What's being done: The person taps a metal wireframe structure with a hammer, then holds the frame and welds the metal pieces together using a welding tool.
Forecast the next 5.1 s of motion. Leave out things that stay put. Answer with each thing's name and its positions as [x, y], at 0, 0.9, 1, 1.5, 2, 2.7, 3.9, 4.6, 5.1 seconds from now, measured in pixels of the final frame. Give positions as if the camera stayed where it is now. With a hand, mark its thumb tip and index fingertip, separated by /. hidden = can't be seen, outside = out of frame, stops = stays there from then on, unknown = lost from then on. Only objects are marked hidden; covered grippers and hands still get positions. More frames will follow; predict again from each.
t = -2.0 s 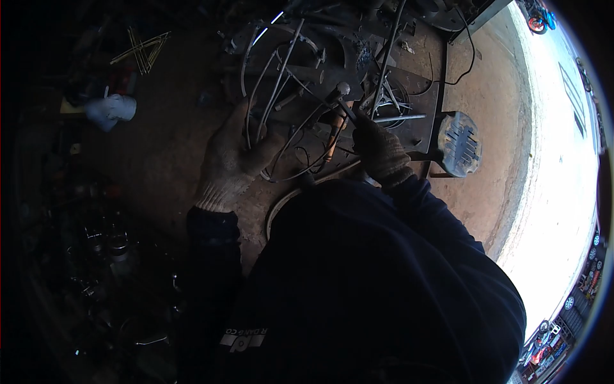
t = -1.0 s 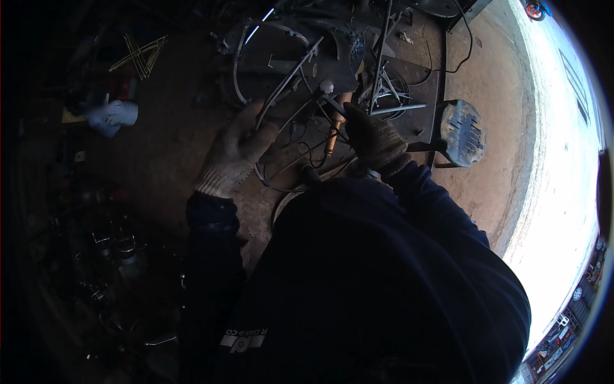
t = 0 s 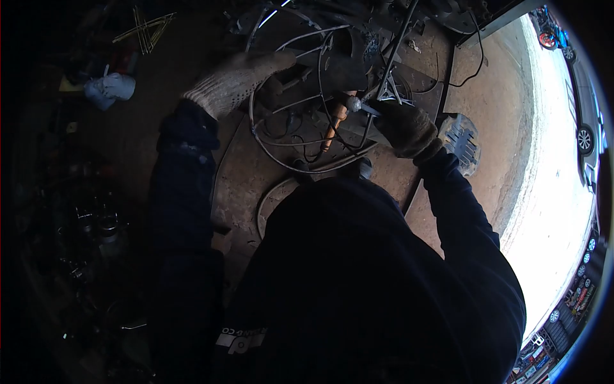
curved metal wire frame: [305, 101] [313, 93] [314, 93] [317, 91] [317, 90] [317, 91] [313, 130] stops
metal hammer: [363, 106] [339, 123] [339, 124] [340, 113] [352, 90] [355, 88] [357, 117] [345, 121] [345, 121]
left hand: [284, 60]/[280, 67] [323, 39]/[298, 51] [319, 38]/[306, 47] [324, 36]/[309, 41] [322, 45]/[293, 52] [320, 42]/[289, 56] [307, 60]/[292, 90] [311, 61]/[286, 93] [310, 63]/[286, 94]
right hand: [376, 122]/[373, 105] [370, 115]/[359, 106] [371, 115]/[361, 107] [369, 114]/[361, 99] [368, 119]/[366, 102] [364, 128]/[366, 107] [382, 126]/[377, 105] [379, 120]/[367, 106] [376, 124]/[367, 107]

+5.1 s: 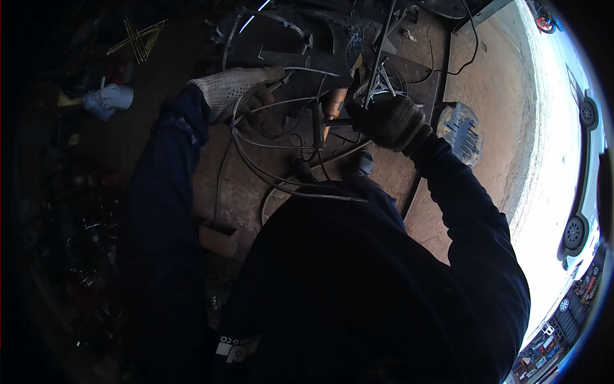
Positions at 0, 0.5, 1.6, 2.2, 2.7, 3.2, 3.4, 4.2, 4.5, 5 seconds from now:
curved metal wire frame: [291, 134] [289, 125] [289, 120] [288, 117] [296, 112] [296, 108] [283, 107] [306, 97] [339, 150] [322, 146]
metal hammer: [330, 122] [349, 95] [339, 92] [341, 84] [329, 99] [343, 95] [368, 89] [411, 82] [413, 74] [371, 95]
left hand: [283, 70]/[266, 101] [280, 60]/[265, 97] [278, 56]/[266, 89] [273, 56]/[266, 73] [300, 50]/[279, 59] [299, 46]/[279, 57] [290, 41]/[272, 56] [282, 40]/[282, 65] [292, 120]/[308, 128] [275, 118]/[292, 127]
right hand: [363, 123]/[353, 106] [362, 119]/[358, 104] [352, 117]/[350, 97] [352, 114]/[350, 96] [359, 104]/[346, 85] [367, 113]/[362, 89] [377, 112]/[378, 88] [411, 107]/[409, 93] [415, 99]/[409, 95] [383, 113]/[381, 107]

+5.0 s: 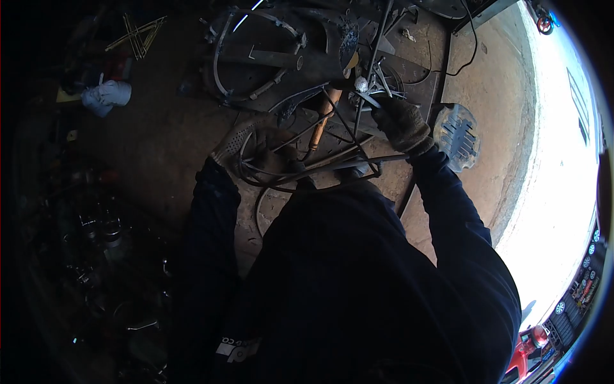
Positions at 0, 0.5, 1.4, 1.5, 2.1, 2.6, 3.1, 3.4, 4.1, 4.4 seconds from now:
curved metal wire frame: [312, 146] [305, 141] [270, 126] [267, 124] [275, 121] [312, 115] [303, 136] [292, 145] [279, 153] [286, 149]
metal hammer: [364, 94] [347, 96] [315, 32] stops
welding electrode holder: hidden hidden hidden hidden hidden hidden outside outside [425, 175] [401, 178]
left hand: [263, 117]/[281, 127] [271, 125]/[293, 140] [207, 105]/[241, 111] [203, 106]/[238, 108] [212, 99]/[239, 97] [261, 105]/[275, 103] [264, 133]/[270, 132] [250, 143]/[262, 138] [232, 127]/[250, 141] [238, 124]/[254, 135]
right hand: [375, 112]/[373, 106] [363, 111]/[362, 98] [311, 54]/[310, 56] [307, 66]/[305, 56] [380, 79]/[374, 78] [418, 19]/[419, 20] outside unknown

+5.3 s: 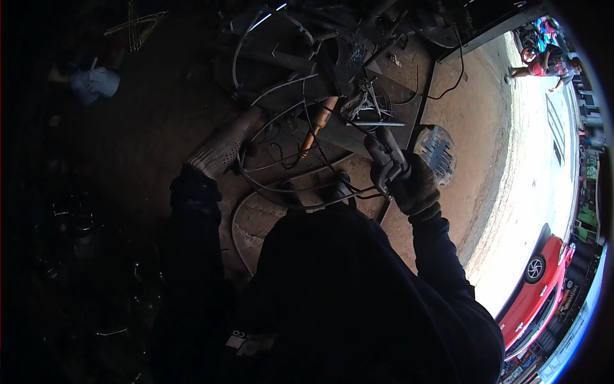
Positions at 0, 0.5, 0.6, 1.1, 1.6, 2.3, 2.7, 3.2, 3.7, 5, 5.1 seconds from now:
welding electrode holder: [386, 159] [384, 160] [383, 159] [382, 160] [380, 160] [376, 164] [379, 155] [374, 160] [381, 170] [373, 164] [373, 164]

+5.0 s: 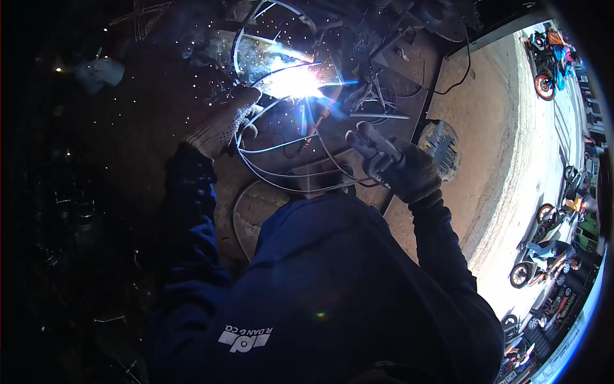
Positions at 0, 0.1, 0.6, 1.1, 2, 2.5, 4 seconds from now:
welding electrode holder: [373, 151] [373, 151] [378, 146] [375, 145] [388, 140] stops
right hand: [380, 165]/[393, 141] [380, 165]/[392, 140] [383, 165]/[395, 136] [382, 162]/[393, 132] [389, 156]/[399, 130] [386, 161]/[396, 133] [386, 160]/[395, 134]

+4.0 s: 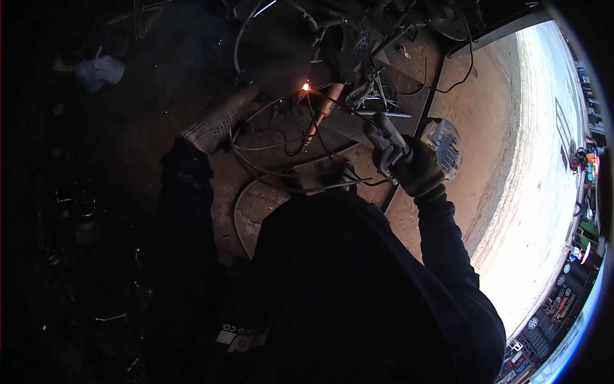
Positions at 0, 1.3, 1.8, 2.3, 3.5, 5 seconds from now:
curved metal wire frame: [290, 131] [288, 129] [289, 130] [280, 139] stops
welding electrode holder: [388, 144] [395, 143] [399, 150] [387, 144] [376, 143] [375, 142]
left hand: [252, 89]/[254, 105] [254, 88]/[257, 106] [248, 90]/[254, 108] [231, 96]/[242, 103] [248, 92]/[254, 119] [240, 98]/[250, 120]
right hand: [388, 162]/[397, 136] [393, 156]/[400, 139] [395, 165]/[404, 143] [388, 160]/[396, 136] [379, 153]/[382, 132] [379, 155]/[383, 130]

